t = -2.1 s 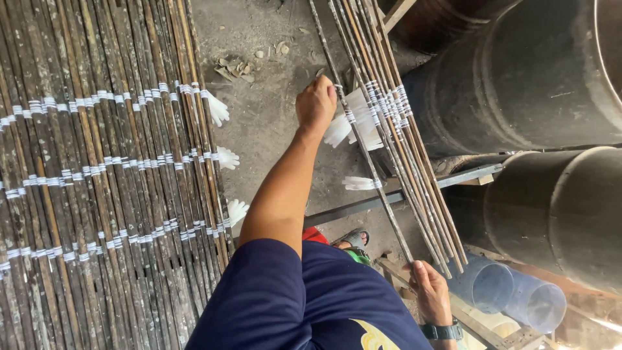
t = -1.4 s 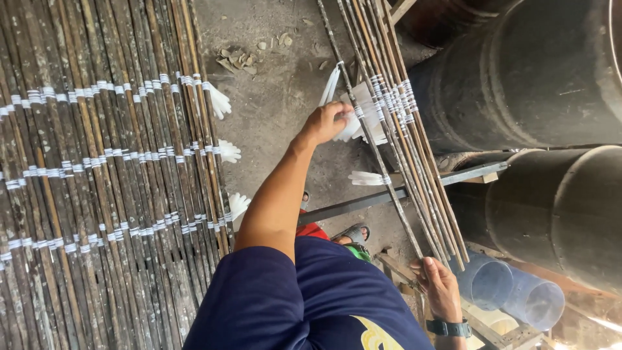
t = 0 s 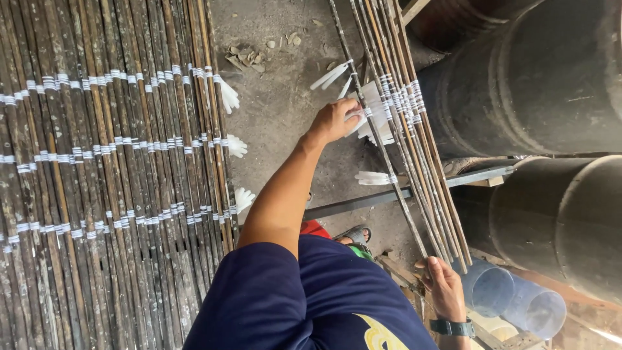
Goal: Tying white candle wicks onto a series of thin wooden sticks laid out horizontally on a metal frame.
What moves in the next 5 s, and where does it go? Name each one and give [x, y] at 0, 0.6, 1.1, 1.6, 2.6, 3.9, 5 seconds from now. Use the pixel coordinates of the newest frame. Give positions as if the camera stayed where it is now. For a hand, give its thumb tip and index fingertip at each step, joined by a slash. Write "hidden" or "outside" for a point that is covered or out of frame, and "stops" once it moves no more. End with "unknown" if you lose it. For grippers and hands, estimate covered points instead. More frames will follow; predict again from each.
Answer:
thin wooden stick with white wicks: [367, 112] [365, 114] [363, 119] [363, 116] [359, 120] [340, 121] [242, 147]
left hand: [359, 117]/[357, 114] [346, 92]/[345, 91] [338, 93]/[341, 92] [351, 127]/[352, 126] [340, 101]/[341, 82] [382, 249]/[376, 253] [275, 299]/[273, 269]
right hand: [432, 258]/[416, 264] [431, 260]/[415, 266] [430, 264]/[414, 272] [431, 259]/[415, 265] [427, 260]/[411, 269] [411, 297]/[398, 281] [476, 305]/[464, 292]

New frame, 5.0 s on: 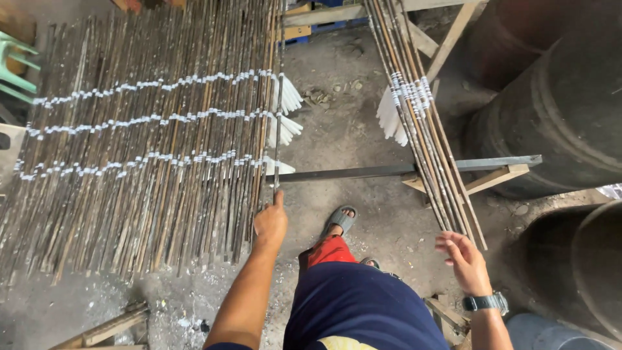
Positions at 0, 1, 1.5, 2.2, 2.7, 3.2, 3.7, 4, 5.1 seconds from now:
left hand: [273, 212]/[278, 192] [378, 131]/[378, 134] [369, 110]/[372, 104] [374, 106]/[367, 100] [365, 103]/[362, 99] [373, 109]/[367, 105] [367, 127]/[375, 130] [369, 126]/[377, 128] [361, 91]/[358, 87]
right hand: [448, 242]/[441, 234] [417, 217]/[431, 198] [388, 207]/[393, 212] [396, 197]/[393, 202] [386, 195]/[384, 201] [387, 194]/[385, 199] [385, 179]/[380, 184] [389, 179]/[384, 183] [382, 177]/[377, 182]

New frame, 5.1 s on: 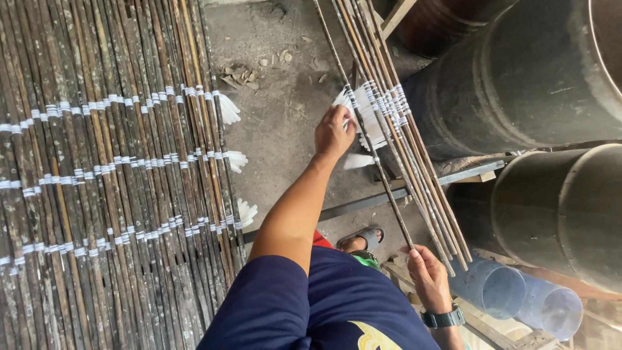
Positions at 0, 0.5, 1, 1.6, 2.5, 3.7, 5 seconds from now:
left hand: [349, 122]/[347, 119] [364, 150]/[365, 152] [337, 112]/[340, 105] [336, 78]/[339, 79] [353, 116]/[354, 119] [345, 114]/[352, 114] [335, 95]/[338, 96]
right hand: [413, 252]/[401, 251] [415, 248]/[403, 247] [419, 252]/[407, 251] [425, 269]/[414, 266] [426, 266]/[414, 263] stops

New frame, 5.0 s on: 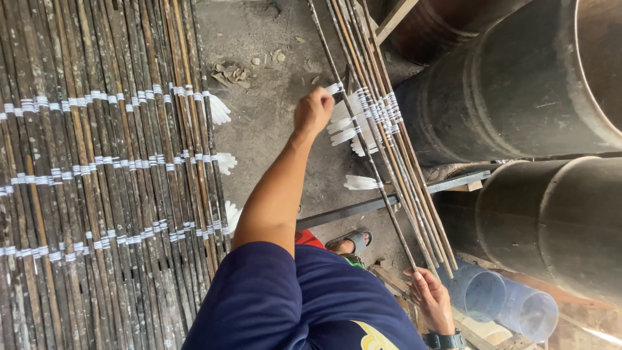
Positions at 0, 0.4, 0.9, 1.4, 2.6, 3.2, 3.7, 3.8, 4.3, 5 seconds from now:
thin wooden stick with white wicks: [356, 124] [356, 124] [356, 125] [356, 124] [355, 136] [347, 122] [317, 121] [311, 125] [233, 130] [224, 161]
left hand: [328, 99]/[331, 101] [344, 125]/[346, 121] [345, 135]/[346, 128] [351, 142]/[341, 135] [333, 105]/[332, 94] [344, 154]/[344, 156] [360, 234]/[339, 236] [354, 246]/[341, 248] [273, 264]/[273, 261] [275, 326]/[265, 286]
right hand: [416, 274]/[403, 271] [415, 273]/[403, 270] [413, 272]/[402, 270] [413, 273]/[401, 270] [409, 277]/[398, 273] [395, 268]/[387, 267] [358, 281]/[351, 265] [357, 291]/[349, 270] [444, 286]/[446, 267] [444, 290]/[443, 270]

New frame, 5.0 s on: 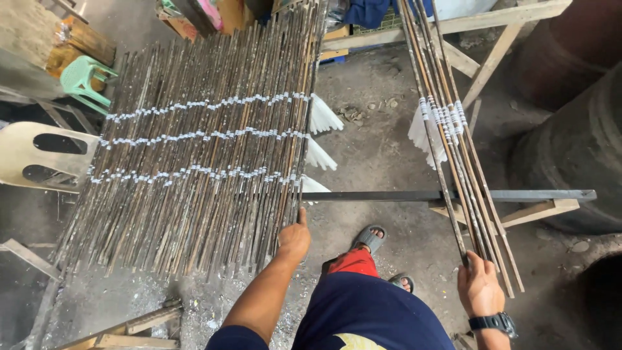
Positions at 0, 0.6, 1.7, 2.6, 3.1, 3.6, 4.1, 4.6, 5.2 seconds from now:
thin wooden stick with white wicks: [428, 122] [418, 102] [406, 100] [403, 104] [402, 99] [395, 90] [402, 100] stops
left hand: [298, 234]/[300, 205] [360, 161]/[358, 159] [407, 120]/[404, 117] [404, 138]/[409, 140] [397, 101]/[395, 91] [404, 122]/[403, 123] [406, 144]/[410, 144] [405, 144]/[400, 145] [402, 146]/[405, 145]
right hand: [462, 265]/[469, 249] [451, 239]/[457, 232] [432, 219]/[439, 215] [429, 204]/[434, 203] [425, 208]/[433, 205] [429, 208]/[438, 206] stops

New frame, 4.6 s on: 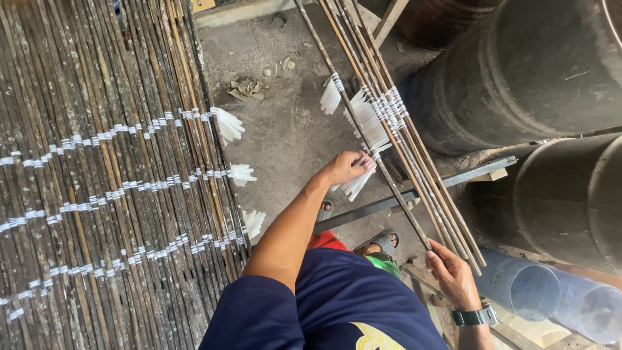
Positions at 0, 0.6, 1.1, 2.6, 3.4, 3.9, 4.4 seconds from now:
left hand: [367, 169]/[361, 170] [368, 175]/[368, 171] [365, 174]/[370, 169] [377, 179]/[368, 176] [365, 177]/[365, 171] [363, 177]/[364, 178] [370, 167]/[381, 163]

